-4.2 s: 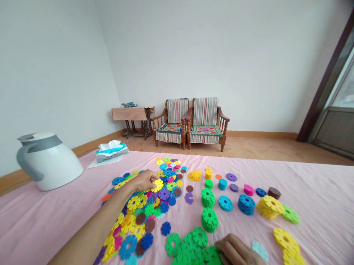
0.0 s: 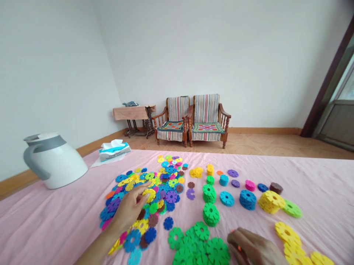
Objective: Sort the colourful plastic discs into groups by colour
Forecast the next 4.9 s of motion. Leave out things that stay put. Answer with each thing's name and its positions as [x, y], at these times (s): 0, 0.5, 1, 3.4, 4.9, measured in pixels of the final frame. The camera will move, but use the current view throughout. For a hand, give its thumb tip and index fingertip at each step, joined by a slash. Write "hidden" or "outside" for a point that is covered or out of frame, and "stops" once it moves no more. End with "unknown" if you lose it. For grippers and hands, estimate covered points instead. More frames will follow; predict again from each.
yellow plastic disc: [149, 195] [150, 198] [194, 228] hidden hidden
yellow plastic disc: hidden hidden hidden [157, 183] [227, 250]
left hand: [152, 194]/[154, 192] [154, 200]/[156, 202] [196, 230]/[195, 216] [161, 184]/[158, 181] [227, 247]/[214, 238]

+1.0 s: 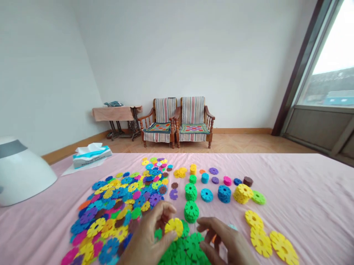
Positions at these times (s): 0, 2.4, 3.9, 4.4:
yellow plastic disc: hidden [139, 188] [201, 244] [208, 228]
left hand: [175, 231]/[175, 217] [143, 188]/[140, 186] [201, 241]/[192, 235] [145, 205]/[144, 197]

